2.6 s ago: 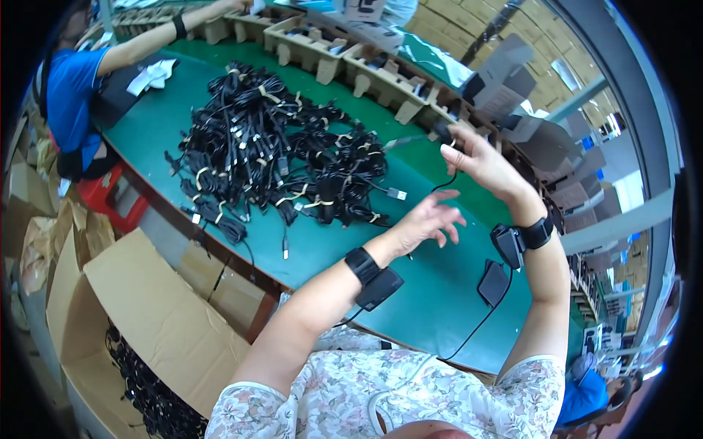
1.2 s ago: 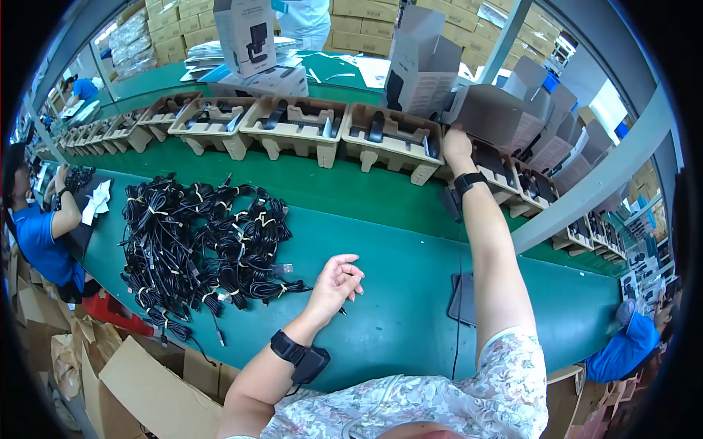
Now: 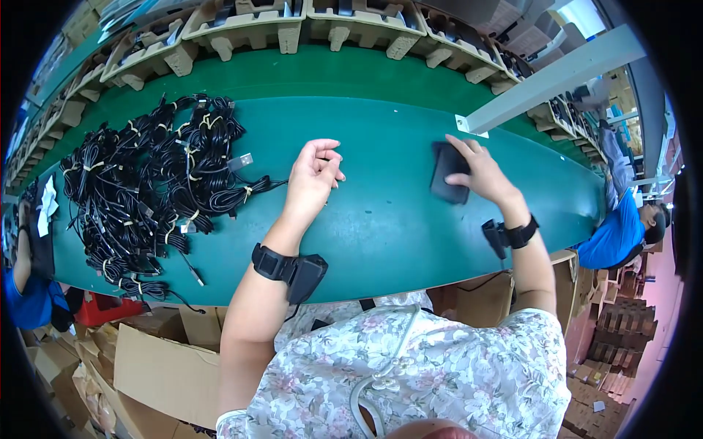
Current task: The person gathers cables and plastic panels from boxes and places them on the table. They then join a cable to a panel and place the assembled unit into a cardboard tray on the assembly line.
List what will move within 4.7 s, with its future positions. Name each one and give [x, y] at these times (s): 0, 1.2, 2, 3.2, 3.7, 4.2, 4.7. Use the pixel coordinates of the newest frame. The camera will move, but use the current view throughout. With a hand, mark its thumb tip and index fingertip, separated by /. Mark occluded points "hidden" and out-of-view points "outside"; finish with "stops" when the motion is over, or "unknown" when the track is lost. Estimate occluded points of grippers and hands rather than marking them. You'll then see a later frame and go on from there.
flat black plastic panel: [451, 170] [411, 1] hidden hidden hidden hidden hidden
bundled black USB cable: hidden hidden [224, 129] [355, 145] outside [395, 12] hidden
left hand: [337, 159]/[337, 143] [341, 164]/[334, 146] [343, 155]/[333, 133] [340, 139]/[350, 133] [328, 140]/[328, 135] [337, 148]/[335, 142] [336, 145]/[336, 140]
right hand: [452, 187]/[446, 143] outside [244, 121]/[215, 125] [369, 150]/[342, 124] outside [390, 4]/[393, 6] [396, 8]/outside

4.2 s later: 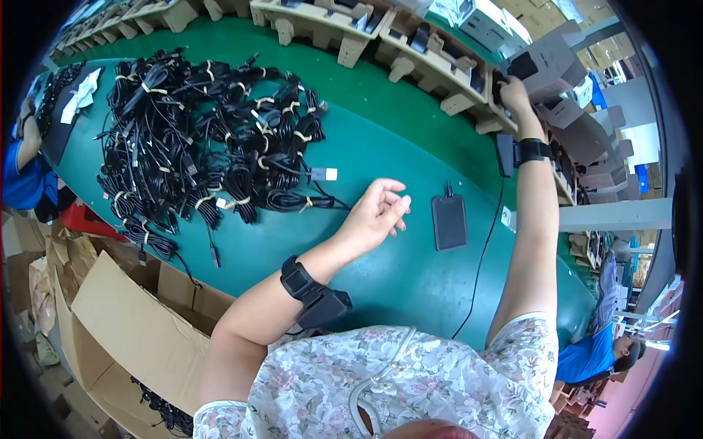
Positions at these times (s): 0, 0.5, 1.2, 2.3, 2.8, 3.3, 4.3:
flat black plastic panel: [448, 222] [448, 222] [430, 195] [489, 68] hidden hidden hidden
bundled black USB cable: hidden hidden hidden hidden hidden [385, 135] [491, 113]
bundled black USB cable: hidden hidden hidden hidden hidden [347, 158] [418, 163]
left hand: [406, 200]/[403, 190] [406, 197]/[405, 189] [417, 195]/[425, 208] [412, 205]/[381, 163] [410, 214]/[410, 191] [442, 220]/[432, 183] [394, 157]/[410, 161]
right hand: [498, 77]/[500, 79] [505, 86]/[507, 75] [476, 200]/[479, 198] [505, 65]/[506, 72] [343, 120]/[329, 99] [394, 129]/[387, 113] [486, 111]/[485, 102]

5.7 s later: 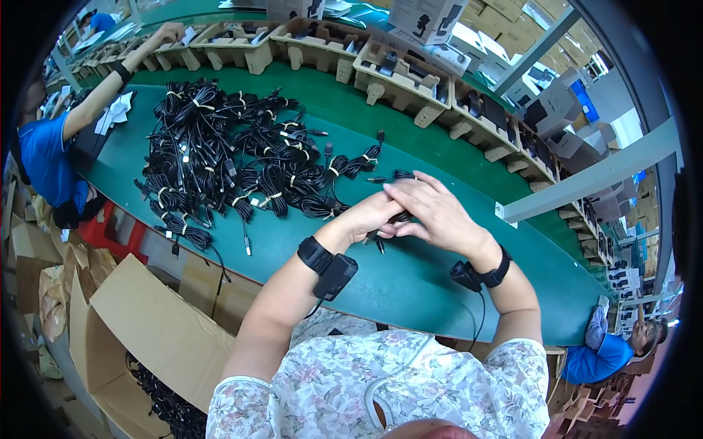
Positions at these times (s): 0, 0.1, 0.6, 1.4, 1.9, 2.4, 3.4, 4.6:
bundled black USB cable: [400, 217] [406, 212] [482, 103] hidden hidden hidden hidden hidden
bundled black USB cable: [403, 176] [403, 176] [403, 176] [403, 176] [403, 176] [413, 187] [398, 197] hidden
left hand: [409, 197]/[418, 207] [409, 198]/[417, 204] [399, 191]/[400, 188] [391, 192]/[391, 182] [377, 176]/[377, 158] [366, 187]/[368, 161] [403, 195]/[397, 184] [388, 199]/[377, 168]
right hand: [402, 218]/[389, 185] [415, 219]/[405, 191] [489, 87]/[495, 92] [465, 84]/[475, 84] [474, 94]/[479, 93] [411, 194]/[418, 182] [409, 201]/[401, 186] [430, 70]/[436, 70]

